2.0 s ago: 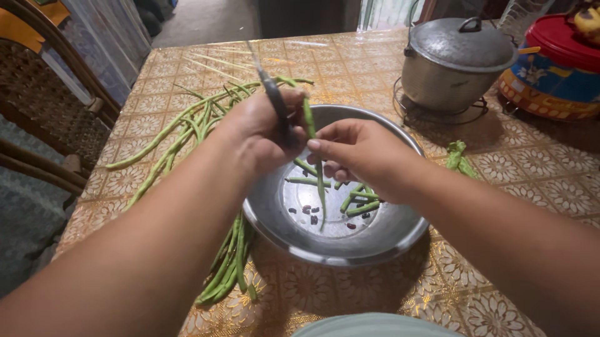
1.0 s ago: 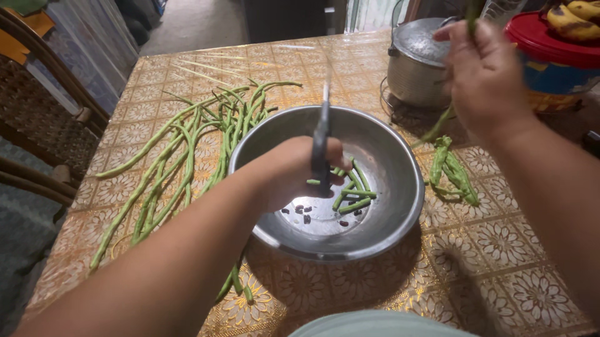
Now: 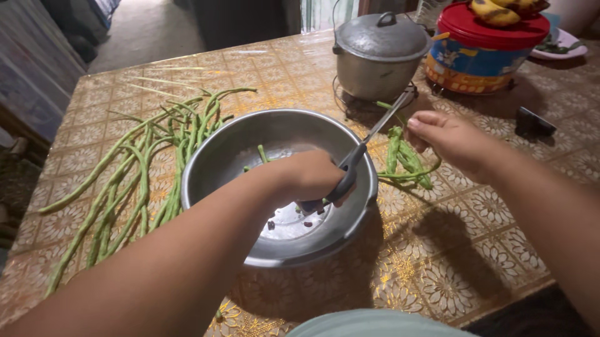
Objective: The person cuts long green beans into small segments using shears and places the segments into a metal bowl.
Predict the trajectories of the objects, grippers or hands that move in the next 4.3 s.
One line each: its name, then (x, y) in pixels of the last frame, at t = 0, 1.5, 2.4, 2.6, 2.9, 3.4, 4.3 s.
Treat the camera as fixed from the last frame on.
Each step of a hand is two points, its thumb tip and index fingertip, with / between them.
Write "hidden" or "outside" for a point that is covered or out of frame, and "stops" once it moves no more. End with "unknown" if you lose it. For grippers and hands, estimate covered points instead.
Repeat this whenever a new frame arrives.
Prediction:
black-handled scissors: (360, 150) (344, 115) (262, 138) (287, 161) (300, 153) (299, 153) (306, 158)
long green bean: (431, 169) (412, 172) (414, 153) (407, 156) (404, 159) (404, 161) (389, 142)
left hand: (346, 190)/(334, 203) (364, 143)/(354, 163) (286, 161)/(290, 169) (300, 190)/(296, 198) (306, 193)/(302, 202) (304, 197)/(303, 207) (312, 203)/(308, 214)
right hand: (411, 125)/(405, 138) (390, 141)/(381, 147) (378, 105)/(371, 112) (380, 94)/(369, 106) (365, 109)/(354, 122) (358, 120)/(350, 130) (365, 100)/(362, 101)

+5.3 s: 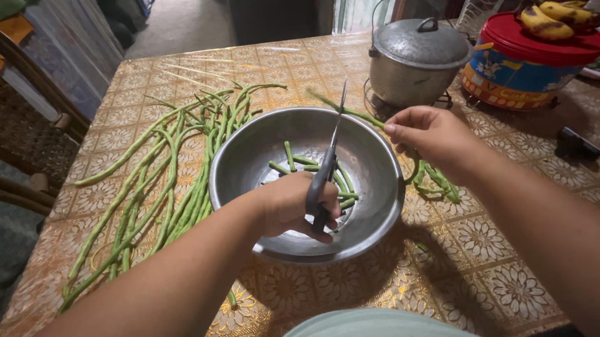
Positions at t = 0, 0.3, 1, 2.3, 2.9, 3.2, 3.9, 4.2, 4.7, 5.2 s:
black-handled scissors: (331, 154) (328, 152) (356, 161) (329, 154) (337, 158) (350, 154) (348, 158) (336, 153) (331, 153) (356, 160)
long green bean: (412, 153) (417, 154) (410, 152) (390, 116) (403, 103) (395, 119) (384, 127) (379, 128) (392, 126) (402, 129)
left hand: (337, 202)/(336, 209) (337, 201)/(335, 209) (356, 206)/(350, 216) (338, 201)/(341, 207) (349, 201)/(344, 207) (356, 201)/(356, 206) (351, 206)/(348, 216) (343, 198)/(343, 208) (344, 197)/(345, 206) (357, 208)/(354, 217)
right hand: (389, 130)/(387, 130) (390, 123)/(388, 124) (385, 120)/(380, 119) (401, 117)/(390, 131) (404, 105)/(394, 109) (392, 110)/(387, 104) (382, 125)/(374, 121) (381, 138)/(378, 130) (384, 127)/(381, 122) (392, 107)/(388, 107)

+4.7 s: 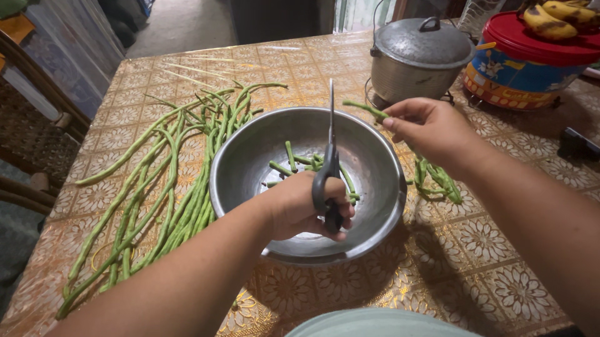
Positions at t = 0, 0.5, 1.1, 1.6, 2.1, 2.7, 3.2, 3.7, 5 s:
black-handled scissors: (332, 153) (358, 159) (359, 160) (336, 149) (337, 152) (345, 158) (359, 156) (341, 152) (360, 159)
long green bean: (394, 125) (404, 128) (399, 139) (378, 121) (380, 119) (395, 111) (377, 114) (375, 115) (398, 126)
left hand: (345, 197)/(347, 205) (359, 208)/(355, 217) (358, 210)/(355, 219) (343, 194)/(344, 202) (347, 199)/(350, 206) (352, 206)/(349, 213) (359, 205)/(358, 212) (347, 200)/(349, 206) (359, 211)/(353, 218)
right hand: (386, 126)/(383, 121) (394, 106)/(390, 106) (384, 126)/(385, 119) (388, 133)/(384, 125) (387, 128)/(385, 122) (395, 111)/(392, 108) (386, 118)/(386, 111) (386, 124)/(383, 117) (391, 113)/(391, 106)

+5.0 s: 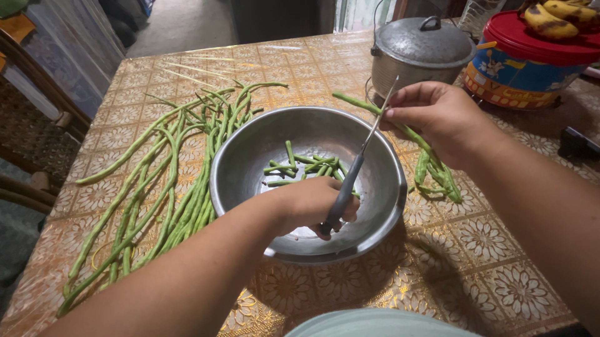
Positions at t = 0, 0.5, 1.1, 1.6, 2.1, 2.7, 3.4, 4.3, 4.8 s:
black-handled scissors: (360, 158) (327, 145) (329, 145) (329, 144) (351, 156) (360, 159) (354, 156) (214, 131) (121, 193)
long green bean: (398, 124) (352, 102) (347, 103) (368, 109) (372, 88) (349, 103) (368, 113) hidden hidden
left hand: (359, 210)/(353, 217) (339, 187)/(341, 195) (341, 187)/(343, 194) (344, 187)/(345, 197) (357, 202)/(357, 210) (366, 207)/(362, 220) (366, 203)/(362, 216) (241, 149)/(245, 161) (122, 227)/(107, 235)
right hand: (391, 112)/(391, 105) (394, 118)/(393, 116) (393, 121)/(390, 119) (397, 116)/(392, 116) (401, 106)/(395, 105) (381, 116)/(376, 113) (377, 114)/(374, 112) (401, 121)/(390, 125) (278, 164)/(275, 139)

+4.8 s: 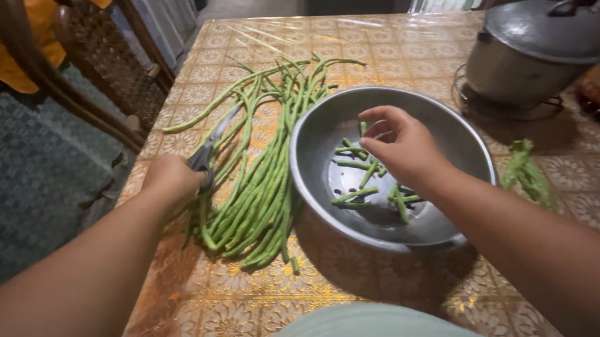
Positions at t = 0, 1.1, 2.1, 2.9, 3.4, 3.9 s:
black-handled scissors: (208, 147) (238, 132) (250, 112) (470, 140) (581, 162) (592, 179)
long green bean: hidden (225, 197) (337, 145) (452, 248) (550, 250) (544, 262)
left hand: (205, 178)/(191, 182) (249, 153)/(243, 160) (273, 135)/(269, 141) (429, 183)/(406, 189) (520, 204)/(483, 204) (550, 225)/(519, 231)
right hand: (365, 147)/(366, 121) (307, 152)/(306, 138) (403, 59)/(366, 90) (555, 116)/(535, 103) outside outside

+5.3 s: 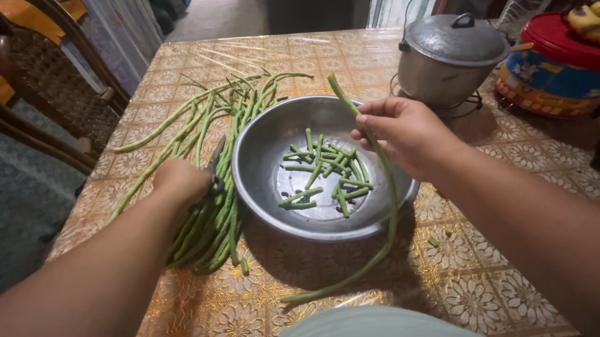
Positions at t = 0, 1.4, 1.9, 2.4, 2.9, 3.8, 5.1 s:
black-handled scissors: (213, 168) (225, 143) (225, 143) (225, 143) (225, 143) (225, 143) (190, 141)
long green bean: (393, 197) (432, 190) (434, 189) (436, 194) (432, 197) (426, 198) (415, 191)
left hand: (207, 180)/(192, 183) (361, 146)/(349, 148) (275, 101)/(278, 118) (344, 130)/(351, 113) (366, 157)/(360, 145) (364, 137)/(359, 144) (209, 157)/(189, 167)
right hand: (363, 117)/(359, 114) (369, 134)/(364, 147) (391, 114)/(382, 130) (379, 124)/(372, 139) (375, 141)/(371, 154) (375, 139)/(367, 149) (372, 130)/(371, 133)

